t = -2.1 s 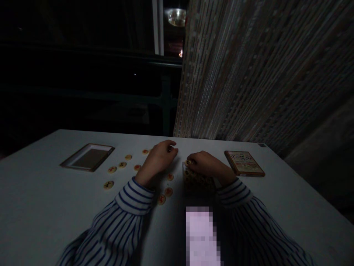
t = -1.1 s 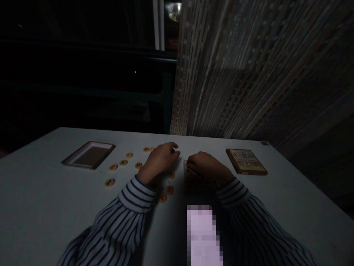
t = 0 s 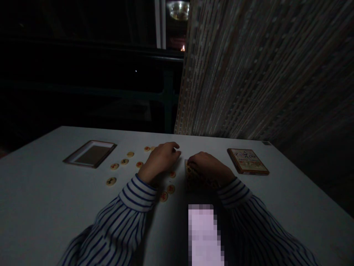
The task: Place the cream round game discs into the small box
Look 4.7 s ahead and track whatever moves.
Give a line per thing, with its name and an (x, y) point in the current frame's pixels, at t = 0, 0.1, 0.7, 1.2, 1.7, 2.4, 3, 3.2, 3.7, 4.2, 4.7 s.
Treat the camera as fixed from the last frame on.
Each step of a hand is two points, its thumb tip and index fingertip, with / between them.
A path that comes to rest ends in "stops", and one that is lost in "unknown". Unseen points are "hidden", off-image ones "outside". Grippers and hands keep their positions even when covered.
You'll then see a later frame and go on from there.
right hand: (192, 164)/(191, 165) (192, 164)/(190, 165) (192, 164)/(189, 164) (192, 164)/(188, 163) (192, 164)/(187, 164) (192, 164)/(187, 163) (191, 164)/(189, 164) (190, 164)/(189, 164) (191, 164)/(189, 165) (191, 165)/(188, 165) (193, 157)/(192, 157)

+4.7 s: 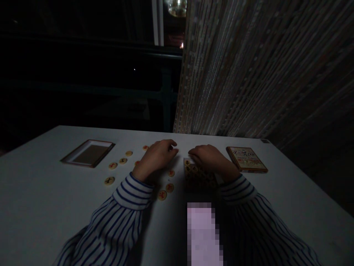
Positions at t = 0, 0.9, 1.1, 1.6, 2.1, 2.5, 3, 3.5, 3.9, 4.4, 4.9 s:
left hand: (178, 149)/(177, 145) (168, 136)/(168, 136) (168, 135)/(168, 136) (167, 133)/(164, 134) (141, 141)/(140, 143) (124, 152)/(128, 155) (105, 154)/(105, 151) (87, 153)/(88, 149) (94, 161)/(97, 158) (108, 184)/(110, 173) (108, 182)/(110, 171)
right hand: (192, 155)/(190, 155) (200, 142)/(201, 144) (202, 141)/(202, 143) (204, 140)/(202, 143) (203, 141)/(200, 144) (198, 143)/(194, 142) (193, 146)/(189, 144) (189, 149)/(186, 146) (174, 160)/(171, 157) (137, 170)/(135, 170) (130, 173)/(129, 174)

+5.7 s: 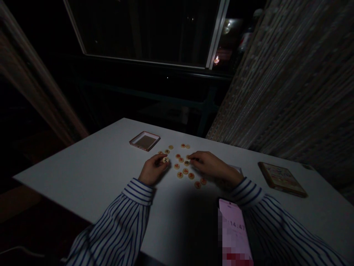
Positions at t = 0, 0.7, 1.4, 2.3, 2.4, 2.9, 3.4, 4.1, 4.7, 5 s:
cream round game disc: (165, 160) (179, 162) (198, 163) (211, 165) (211, 165) (212, 168) (212, 167) (214, 166) stops
left hand: (170, 163)/(168, 156) (183, 166)/(182, 159) (203, 166)/(201, 158) (217, 169)/(213, 162) (217, 169)/(213, 163) (217, 171)/(212, 165) (215, 167)/(212, 166) (213, 165)/(213, 163) (212, 164)/(211, 162) (212, 163)/(211, 161)
right hand: (192, 161)/(186, 160) (208, 159)/(201, 157) (223, 159)/(217, 155) (228, 158)/(221, 154) (226, 157)/(220, 153) (222, 160)/(216, 157) (221, 164)/(215, 165) (220, 167)/(214, 166) (216, 168)/(213, 163) (215, 168)/(212, 163)

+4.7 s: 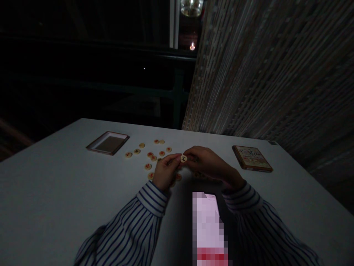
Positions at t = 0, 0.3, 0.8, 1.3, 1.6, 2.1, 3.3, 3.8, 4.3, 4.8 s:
cream round game disc: (184, 158) (184, 158) (192, 152) (202, 153) (202, 156) stops
left hand: (182, 158)/(182, 155) (181, 157)/(182, 155) (183, 159)/(184, 156) (190, 171)/(195, 168) (191, 175)/(198, 172) (192, 178)/(198, 175) stops
right hand: (185, 162)/(183, 157) (184, 163)/(182, 156) (193, 156)/(191, 149) (202, 155)/(201, 152) (203, 158)/(204, 156) (203, 159)/(203, 158) stops

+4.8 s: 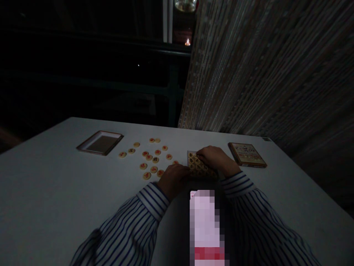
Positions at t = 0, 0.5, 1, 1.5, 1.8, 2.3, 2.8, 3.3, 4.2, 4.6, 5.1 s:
left hand: (188, 176)/(192, 173) (187, 176)/(193, 173) (187, 176)/(193, 172) (188, 176)/(192, 173) (188, 176)/(193, 173) (187, 172)/(192, 170) (180, 161)/(180, 159) (152, 146)/(152, 146) (132, 151)/(132, 145) (132, 152)/(134, 146) (132, 150)/(132, 143)
right hand: (200, 156)/(200, 157) (201, 157)/(199, 156) (202, 154)/(201, 154) (207, 150)/(207, 151) (207, 150)/(207, 152) (206, 150)/(206, 152) (202, 150)/(202, 152) (201, 144)/(200, 145) (171, 150)/(171, 152) (153, 151)/(156, 154) (155, 154)/(159, 157)

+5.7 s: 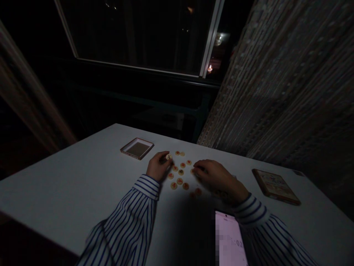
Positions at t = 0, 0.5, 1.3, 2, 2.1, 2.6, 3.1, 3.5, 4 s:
cream round game disc: (168, 157) (180, 162) (202, 168) (216, 177) (216, 177) (218, 180) (218, 178) (218, 176) (226, 172)
left hand: (171, 159)/(170, 153) (185, 166)/(181, 159) (206, 172)/(202, 164) (222, 180)/(216, 174) (221, 180)/(215, 175) (218, 178)/(218, 175) (218, 177)/(215, 175) stops
right hand: (197, 168)/(194, 170) (215, 170)/(210, 169) (230, 171)/(223, 167) (229, 174)/(223, 170) (228, 175)/(222, 173) (224, 179)/(219, 180) (222, 180)/(216, 176) (220, 180)/(215, 175) (228, 176)/(224, 169)

